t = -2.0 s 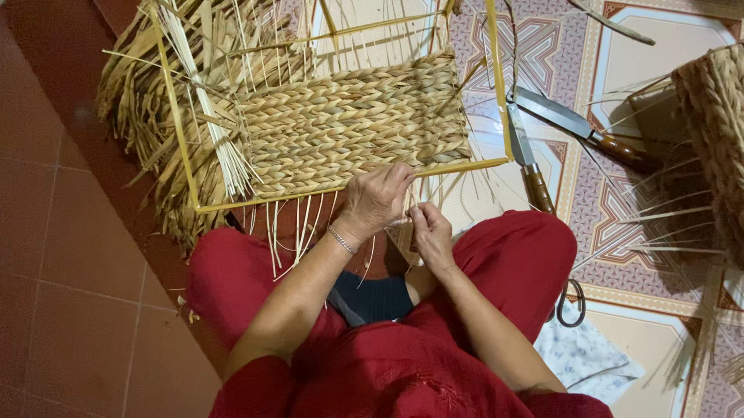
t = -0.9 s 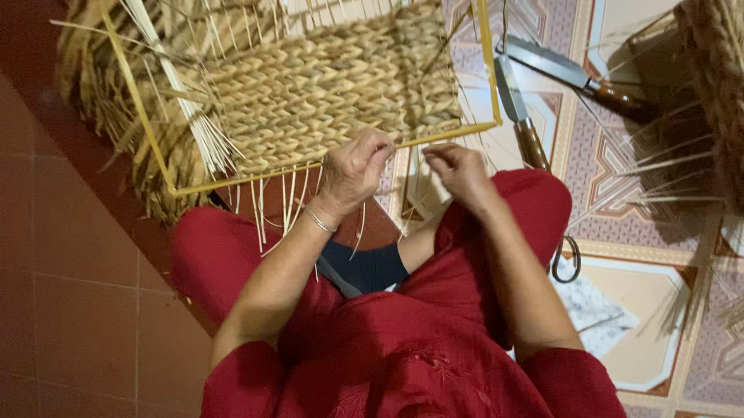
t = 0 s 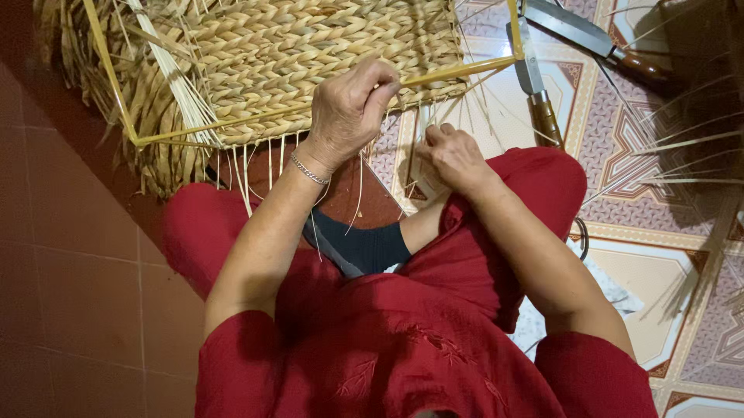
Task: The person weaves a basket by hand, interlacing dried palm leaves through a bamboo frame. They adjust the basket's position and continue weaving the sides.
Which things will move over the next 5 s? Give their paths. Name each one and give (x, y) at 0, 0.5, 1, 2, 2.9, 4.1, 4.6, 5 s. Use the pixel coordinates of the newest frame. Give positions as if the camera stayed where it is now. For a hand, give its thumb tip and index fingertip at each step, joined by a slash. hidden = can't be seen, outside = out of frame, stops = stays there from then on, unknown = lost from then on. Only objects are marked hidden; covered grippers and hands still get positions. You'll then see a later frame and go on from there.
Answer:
left hand: (392, 80)/(391, 85) (394, 82)/(390, 84) (393, 85)/(391, 88) (403, 95)/(407, 90) (406, 118)/(405, 110) (404, 97)/(403, 96) stops
right hand: (432, 155)/(421, 150) (446, 136)/(433, 127) (434, 126)/(430, 127) (413, 116)/(414, 111) (435, 130)/(425, 132) (462, 132)/(459, 124) (441, 132)/(437, 125) (447, 122)/(441, 109)

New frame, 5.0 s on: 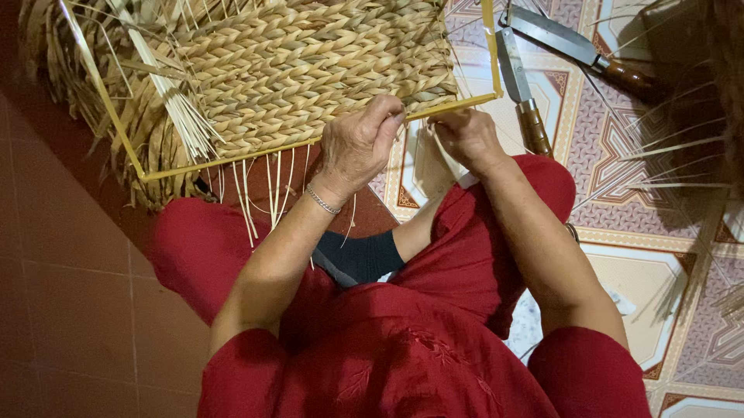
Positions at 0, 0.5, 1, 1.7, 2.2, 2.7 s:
right hand: (438, 131)/(432, 118) (452, 123)/(450, 121) (461, 136)/(447, 130) (421, 172)/(420, 168) (433, 123)/(433, 113) (430, 115)/(425, 110)

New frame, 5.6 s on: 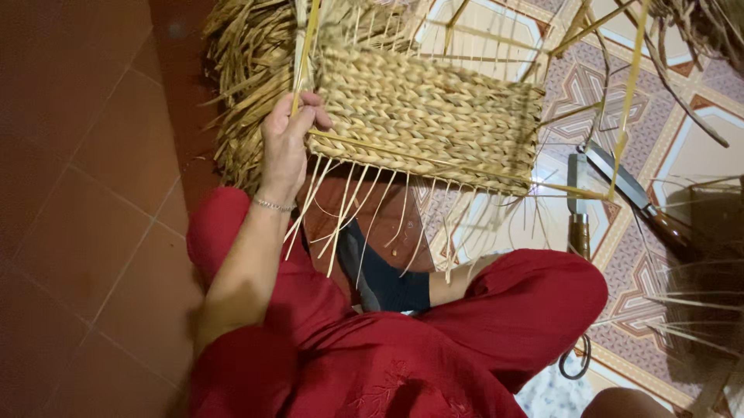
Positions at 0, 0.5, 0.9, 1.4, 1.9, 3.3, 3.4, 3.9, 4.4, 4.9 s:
partly woven basket on a yellow frame: (428, 114) (460, 90) (483, 101) (508, 112) (626, 76) (502, 62) (501, 75) (469, 79) (458, 91) (482, 90)
left hand: (313, 107)/(319, 100) (390, 102)/(407, 88) (450, 65)/(475, 51) outside/(671, 62) outside (325, 50)/(332, 53) (334, 58)/(339, 61) (321, 52)/(326, 65) (318, 58)/(327, 53) (328, 60)/(332, 58)

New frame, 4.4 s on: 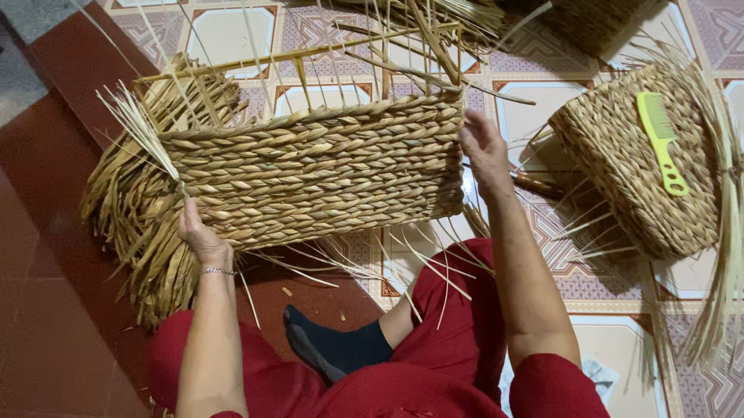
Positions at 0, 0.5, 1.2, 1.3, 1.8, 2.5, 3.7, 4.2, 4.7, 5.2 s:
partly woven basket on a yellow frame: (320, 163) (331, 155) (329, 156) (331, 146) (303, 91) (321, 198) (316, 212) stops
left hand: (185, 195)/(194, 187) (196, 192)/(202, 188) (195, 194)/(206, 189) (189, 188)/(194, 182) (79, 168)/(82, 142) (181, 236)/(188, 235) (368, 156)/(358, 159) (358, 160)/(352, 171) (355, 162)/(365, 162) (372, 173)/(375, 163)
right hand: (464, 131)/(467, 114) (462, 126)/(460, 120) (464, 145)/(458, 154) (470, 141)/(465, 155) (490, 87)/(493, 63) (467, 185)/(459, 184) (451, 207)/(456, 188) (453, 213)/(458, 194) (454, 215)/(458, 197) (468, 136)/(470, 123)

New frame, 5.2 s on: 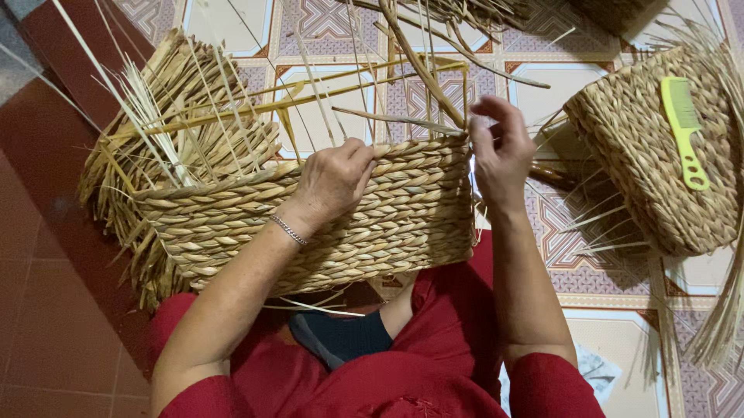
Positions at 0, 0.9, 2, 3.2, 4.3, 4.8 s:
partly woven basket on a yellow frame: (314, 207) (379, 191) (388, 180) (327, 214) (322, 201) (324, 198)
long dried palm leaf strip: hidden hidden (159, 232) (279, 182) (302, 135) (395, 158)
left hand: (375, 162)/(378, 152) (298, 211)/(295, 201) (136, 282)/(129, 269) (195, 217)/(188, 209) (413, 119)/(401, 111) (386, 162)/(391, 152)
right hand: (478, 124)/(481, 109) (513, 113)/(522, 118) (526, 121)/(527, 131) (478, 128)/(473, 121) (465, 118)/(461, 132) (500, 129)/(502, 136)

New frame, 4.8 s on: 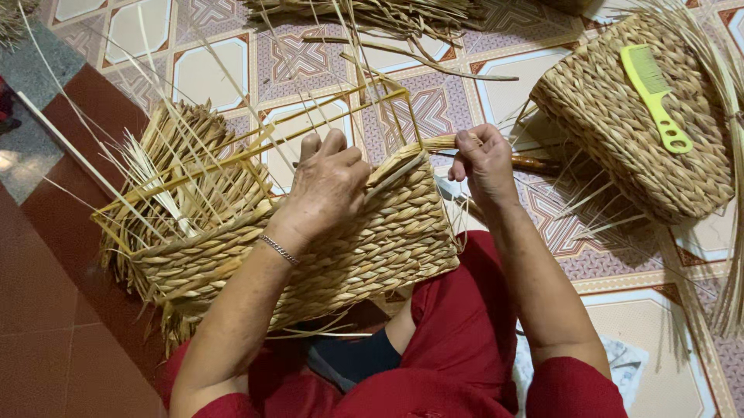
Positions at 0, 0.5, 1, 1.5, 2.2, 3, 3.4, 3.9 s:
partly woven basket on a yellow frame: (305, 230) (299, 235) (297, 238) (299, 240) (286, 252) stops
long dried palm leaf strip: (366, 180) (384, 171) (433, 147) (498, 131) (387, 209) (386, 179) (370, 177) (322, 119)
left hand: (358, 185)/(360, 176) (360, 200)/(360, 171) (364, 183)/(358, 177) (386, 214)/(367, 176) (381, 191)/(370, 176) (343, 195)/(345, 181) (391, 189)/(398, 186) (388, 152)/(386, 145)
right hand: (461, 134)/(466, 139) (478, 123)/(488, 129) (583, 110)/(592, 115) (632, 109)/(598, 93) (413, 170)/(403, 151) (423, 157)/(416, 148) (423, 152)/(416, 146) (425, 152)/(419, 142)

